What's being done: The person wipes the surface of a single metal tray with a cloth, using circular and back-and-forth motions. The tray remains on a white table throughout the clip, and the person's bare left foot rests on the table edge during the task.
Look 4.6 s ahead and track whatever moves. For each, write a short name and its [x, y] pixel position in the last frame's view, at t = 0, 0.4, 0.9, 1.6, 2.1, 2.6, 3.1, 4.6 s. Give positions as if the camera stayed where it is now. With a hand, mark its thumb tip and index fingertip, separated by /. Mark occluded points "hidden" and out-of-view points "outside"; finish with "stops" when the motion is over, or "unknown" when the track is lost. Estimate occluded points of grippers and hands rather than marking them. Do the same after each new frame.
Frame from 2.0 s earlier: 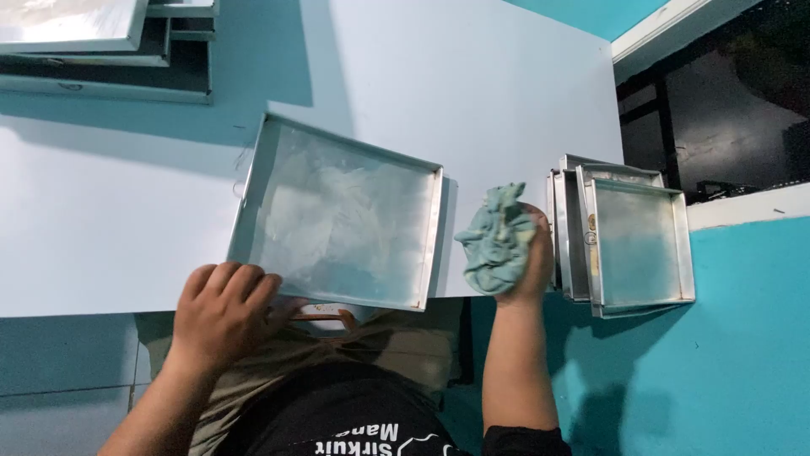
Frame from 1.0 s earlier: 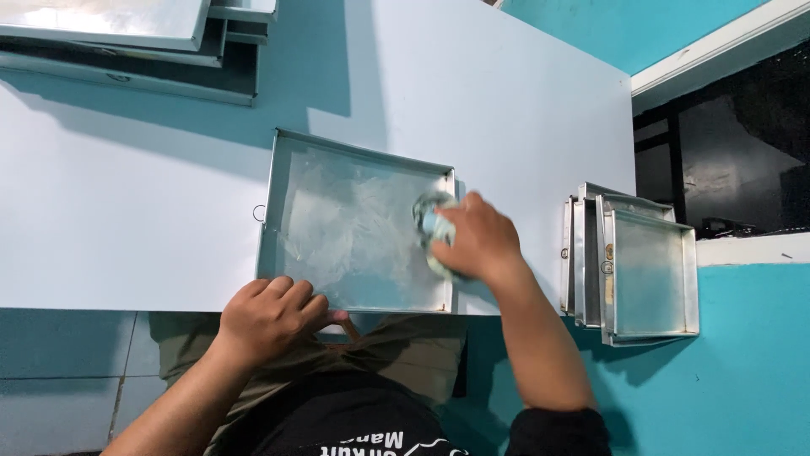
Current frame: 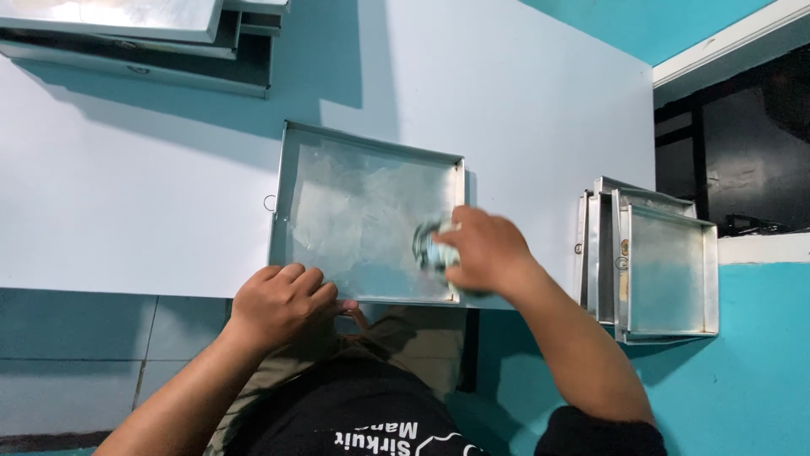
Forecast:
light green cloth: [438, 250] [436, 275] [389, 277] [363, 276] [426, 275] [435, 179] [411, 272] [410, 255]
right hand: [451, 270]/[442, 244] [460, 304]/[443, 280] [420, 306]/[401, 286] [396, 298]/[373, 281] [445, 299]/[439, 278] [442, 190]/[444, 175] [423, 291]/[420, 272] [420, 272]/[415, 256]

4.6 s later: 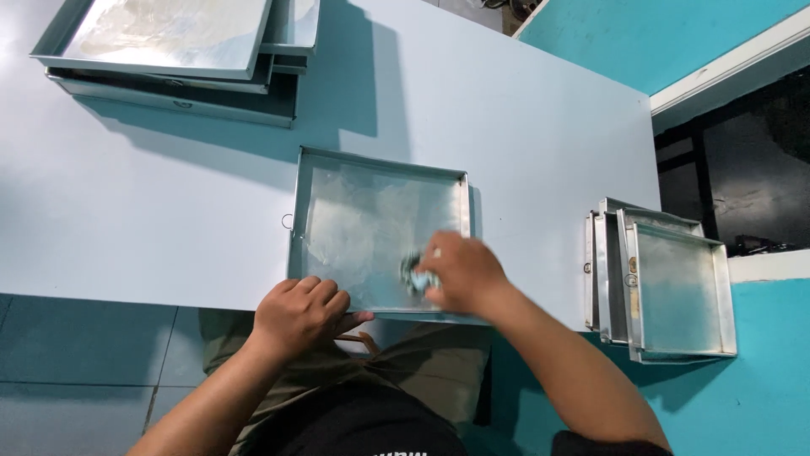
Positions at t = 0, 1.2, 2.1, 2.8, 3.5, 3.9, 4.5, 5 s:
light green cloth: [419, 272] [432, 243] [420, 270] [413, 224] [428, 188] [419, 281] [444, 194] [439, 288]
right hand: [428, 289]/[423, 273] [447, 256]/[440, 240] [441, 288]/[422, 269] [429, 241]/[413, 224] [443, 191]/[435, 193] [441, 286]/[420, 287] [443, 199]/[458, 205] [462, 292]/[448, 304]

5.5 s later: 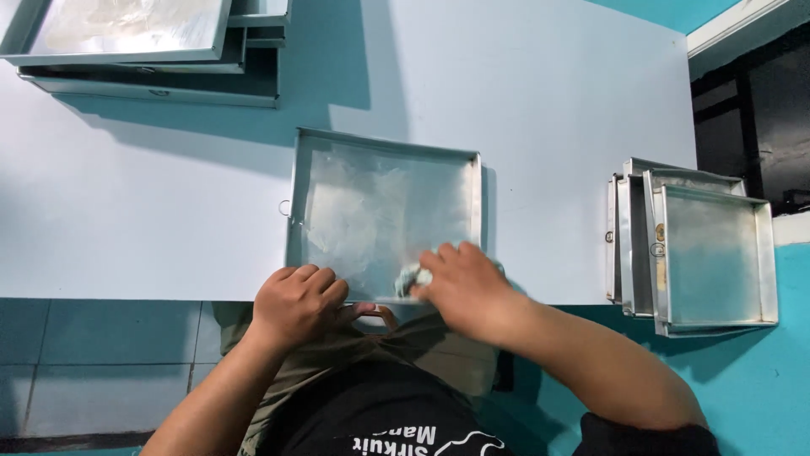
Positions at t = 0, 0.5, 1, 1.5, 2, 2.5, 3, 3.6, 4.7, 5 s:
light green cloth: [415, 280] [447, 163] [412, 276] [404, 166] [399, 277] [408, 164] [409, 270] [397, 236] [415, 273] [451, 203]
right hand: [418, 298]/[433, 292] [444, 167]/[455, 176] [432, 285]/[426, 291] [424, 180]/[406, 170] [428, 295]/[405, 289] [429, 177]/[412, 168] [433, 288]/[409, 279] [421, 256]/[397, 239] [435, 287]/[412, 279] [469, 214]/[456, 202]

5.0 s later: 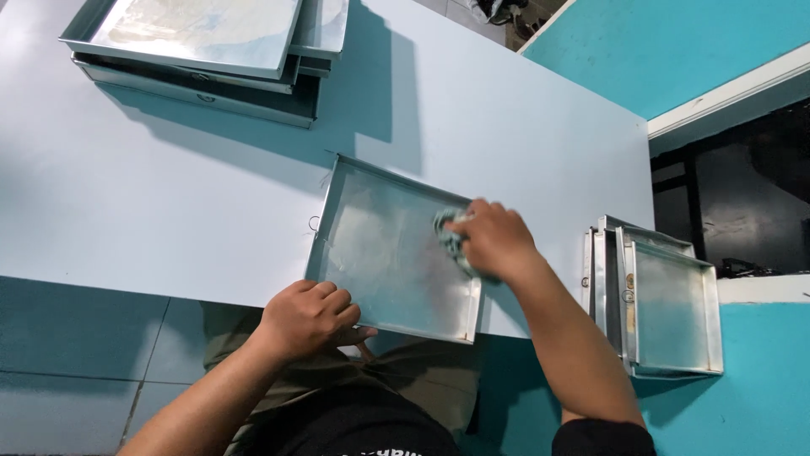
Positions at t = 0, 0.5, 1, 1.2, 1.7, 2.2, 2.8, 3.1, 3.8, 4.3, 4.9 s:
light green cloth: [452, 236] [409, 216] [452, 253] [439, 217] [411, 288] [411, 241] [425, 199] [398, 192] [430, 213] [416, 250] [372, 278]
right hand: [468, 247]/[456, 235] [423, 233]/[405, 213] [468, 263]/[456, 255] [453, 233]/[439, 219] [433, 304]/[416, 289] [419, 257]/[408, 234] [425, 214]/[430, 196] [403, 212]/[403, 189] [432, 211]/[440, 196] [417, 253]/[421, 230] [385, 297]/[367, 276]

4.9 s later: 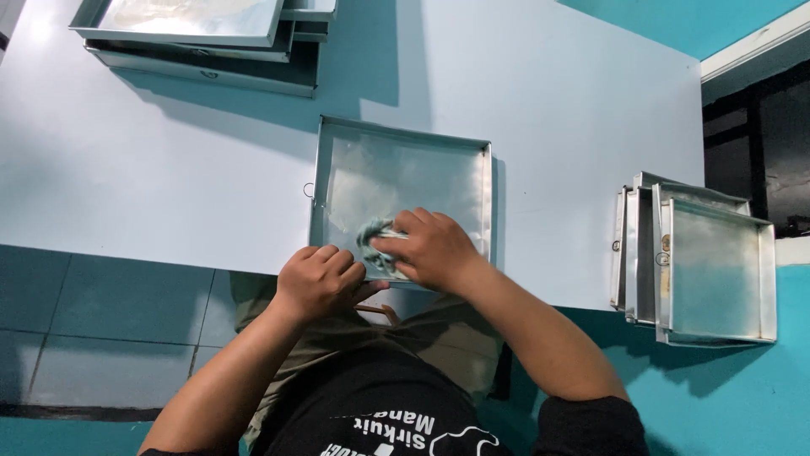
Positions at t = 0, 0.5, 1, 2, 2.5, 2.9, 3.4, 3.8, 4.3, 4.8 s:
light green cloth: [383, 244] [402, 254] [432, 250] [450, 223] [411, 215] [450, 208] [411, 168] [423, 241] [436, 190] [466, 221]
right hand: [397, 263]/[378, 242] [418, 266]/[406, 264] [449, 269]/[435, 258] [455, 224]/[454, 212] [416, 228]/[408, 204] [453, 204]/[452, 191] [413, 171]/[411, 159] [430, 250]/[424, 236] [439, 191]/[439, 177] [472, 213]/[480, 215]

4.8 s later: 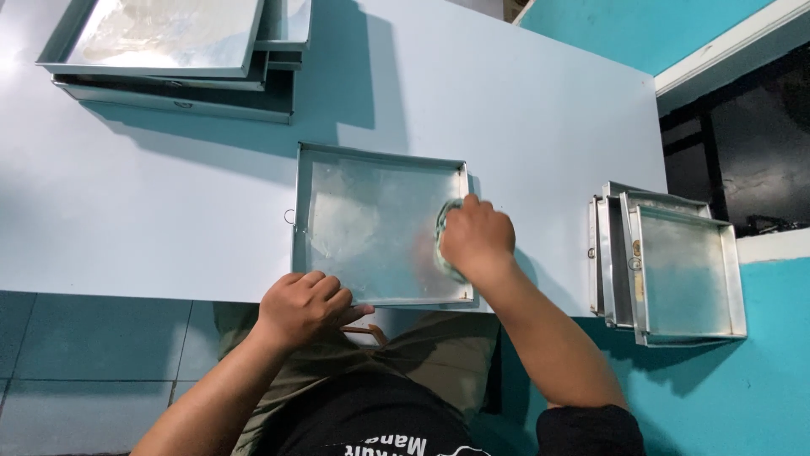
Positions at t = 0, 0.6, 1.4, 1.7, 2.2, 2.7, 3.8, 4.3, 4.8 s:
light green cloth: [448, 237] [448, 250] [444, 201] [437, 261] [445, 216] [434, 268] [418, 247] [393, 243] [413, 276]
right hand: [454, 229]/[462, 230] [454, 249]/[461, 241] [450, 197]/[450, 193] [444, 270]/[438, 255] [446, 211]/[447, 203] [441, 283]/[437, 272] [426, 252]/[424, 240] [403, 257]/[396, 240] [424, 288]/[417, 280]

